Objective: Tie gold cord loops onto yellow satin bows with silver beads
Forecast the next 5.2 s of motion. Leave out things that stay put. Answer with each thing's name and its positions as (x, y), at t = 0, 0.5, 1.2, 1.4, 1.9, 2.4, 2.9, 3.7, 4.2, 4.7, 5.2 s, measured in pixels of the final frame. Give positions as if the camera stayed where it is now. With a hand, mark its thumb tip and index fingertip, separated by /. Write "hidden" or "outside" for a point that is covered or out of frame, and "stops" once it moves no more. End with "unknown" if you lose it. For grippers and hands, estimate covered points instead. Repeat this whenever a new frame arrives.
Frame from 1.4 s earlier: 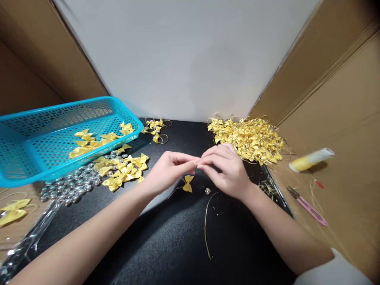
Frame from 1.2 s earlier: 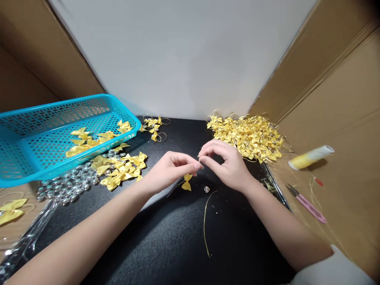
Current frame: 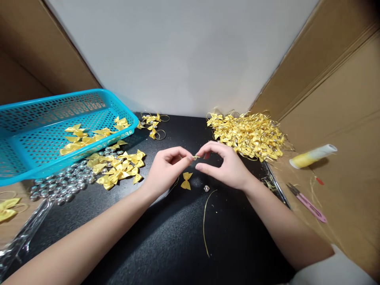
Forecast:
right hand: (196, 165)/(199, 161) (197, 161)/(198, 162) (197, 161)/(195, 160) (196, 162)/(197, 166) (197, 162)/(198, 166) (198, 159)/(197, 163) (216, 141)/(214, 139) (200, 159)/(201, 164) (197, 165)/(198, 160) (196, 162)/(201, 165) (200, 158)/(203, 161)

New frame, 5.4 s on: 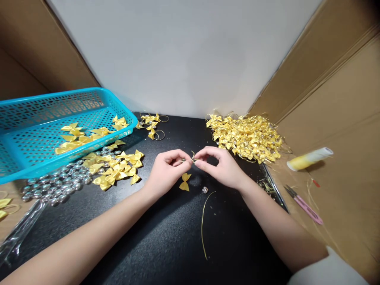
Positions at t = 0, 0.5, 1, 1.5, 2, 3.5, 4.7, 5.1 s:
gold cord: (193, 159) (193, 158) (196, 156) (195, 159) (192, 155) (187, 153) (191, 164) (191, 169)
left hand: (191, 163)/(190, 167) (190, 164)/(190, 167) (198, 159)/(197, 167) (196, 162)/(194, 170) (190, 159)/(190, 166) (189, 156)/(189, 163) (191, 174)/(187, 184) (190, 177)/(183, 185)
right hand: (196, 162)/(195, 163) (199, 155)/(200, 160) (199, 156)/(199, 161) (202, 156)/(201, 159) (201, 157)/(201, 158) (193, 163)/(187, 149) (191, 167)/(193, 168) (191, 170)/(195, 173)

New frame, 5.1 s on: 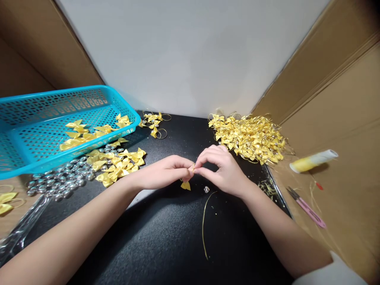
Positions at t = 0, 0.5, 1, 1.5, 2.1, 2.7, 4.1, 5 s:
gold cord: (194, 168) (196, 164) (198, 167) (198, 168) (188, 165) (190, 163) (186, 159) (194, 166)
left hand: (192, 176)/(185, 184) (195, 169)/(182, 176) (191, 169)/(184, 178) (188, 171)/(180, 178) (187, 167)/(181, 175) (183, 164)/(177, 172) (180, 158)/(174, 165) (197, 164)/(192, 170)
right hand: (193, 169)/(197, 172) (201, 163)/(205, 168) (206, 167)/(210, 170) (210, 169)/(213, 172) (188, 174)/(190, 167) (196, 171)/(201, 173) (191, 168)/(190, 169) (199, 166)/(199, 172)

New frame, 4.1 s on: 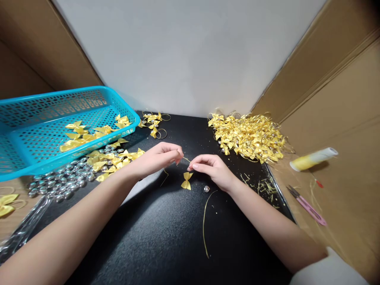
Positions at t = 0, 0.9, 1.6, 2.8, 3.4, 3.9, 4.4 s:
gold cord: (185, 159) (194, 166) (195, 165) (198, 162) (210, 175) (213, 182) (217, 187)
pink thread snips: (307, 206) (307, 206) (307, 206) (307, 206) (302, 198) (302, 199) (311, 206)
left hand: (180, 158)/(174, 165) (196, 164)/(192, 170) (195, 165)/(190, 171) (198, 165)/(193, 171) (208, 177)/(205, 184) (212, 183)/(206, 190) (217, 187)/(210, 195)
right hand: (191, 167)/(190, 169) (199, 166)/(199, 171) (201, 165)/(200, 169) (204, 161)/(205, 167) (295, 194)/(299, 192) (300, 197)/(299, 198) (310, 198)/(299, 203)

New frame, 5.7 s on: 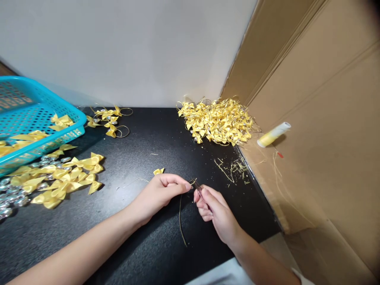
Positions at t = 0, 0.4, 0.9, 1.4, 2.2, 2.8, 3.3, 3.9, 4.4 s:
gold cord: (192, 184) (190, 182) (158, 150) (137, 136) outside (208, 184) (197, 173) (181, 177) (179, 181)
yellow satin bow: (159, 172) (159, 172) (159, 172) (159, 172) (159, 172) (159, 172) (162, 179) (172, 177) (174, 180)
pink thread snips: (203, 196) (209, 192) (178, 179) (263, 173) (269, 180) stops
left hand: (192, 186)/(188, 194) (189, 184)/(186, 191) (158, 153)/(158, 159) (137, 140)/(137, 145) outside (167, 212)/(181, 188) (163, 178)/(160, 179) (172, 176)/(173, 170) (175, 186)/(174, 172)
right hand: (201, 187)/(197, 202) (209, 183)/(203, 197) (181, 183)/(173, 177) (261, 172)/(261, 170) (175, 210)/(157, 234) (233, 137)/(235, 143) (193, 164)/(193, 167) (184, 177)/(181, 180) (184, 182)/(181, 186)

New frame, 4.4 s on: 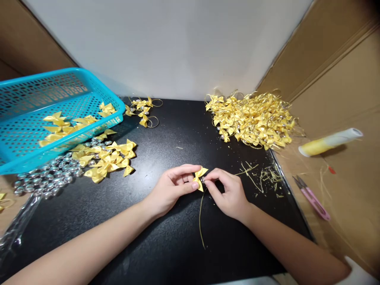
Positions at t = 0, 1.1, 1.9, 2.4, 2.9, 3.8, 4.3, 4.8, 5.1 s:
gold cord: (204, 180) (206, 178) (204, 180) (203, 180) (203, 182) (202, 181) (205, 182) (211, 178) (215, 176)
yellow satin bow: (199, 178) (194, 171) (199, 179) (199, 179) (200, 181) (198, 180) (200, 179) (204, 179) (205, 177)
left hand: (200, 186)/(200, 170) (195, 177)/(194, 170) (197, 186)/(200, 169) (198, 187)/(199, 169) (199, 189)/(202, 172) (199, 182)/(200, 172) (201, 183)/(202, 171) (205, 184)/(209, 171) (206, 182)/(209, 169)
right hand: (208, 181)/(205, 185) (210, 180)/(207, 184) (207, 181)/(206, 186) (207, 181)/(206, 187) (206, 182)/(205, 188) (203, 181)/(203, 187) (208, 180)/(205, 178) (211, 175)/(209, 180) (218, 174)/(217, 179)

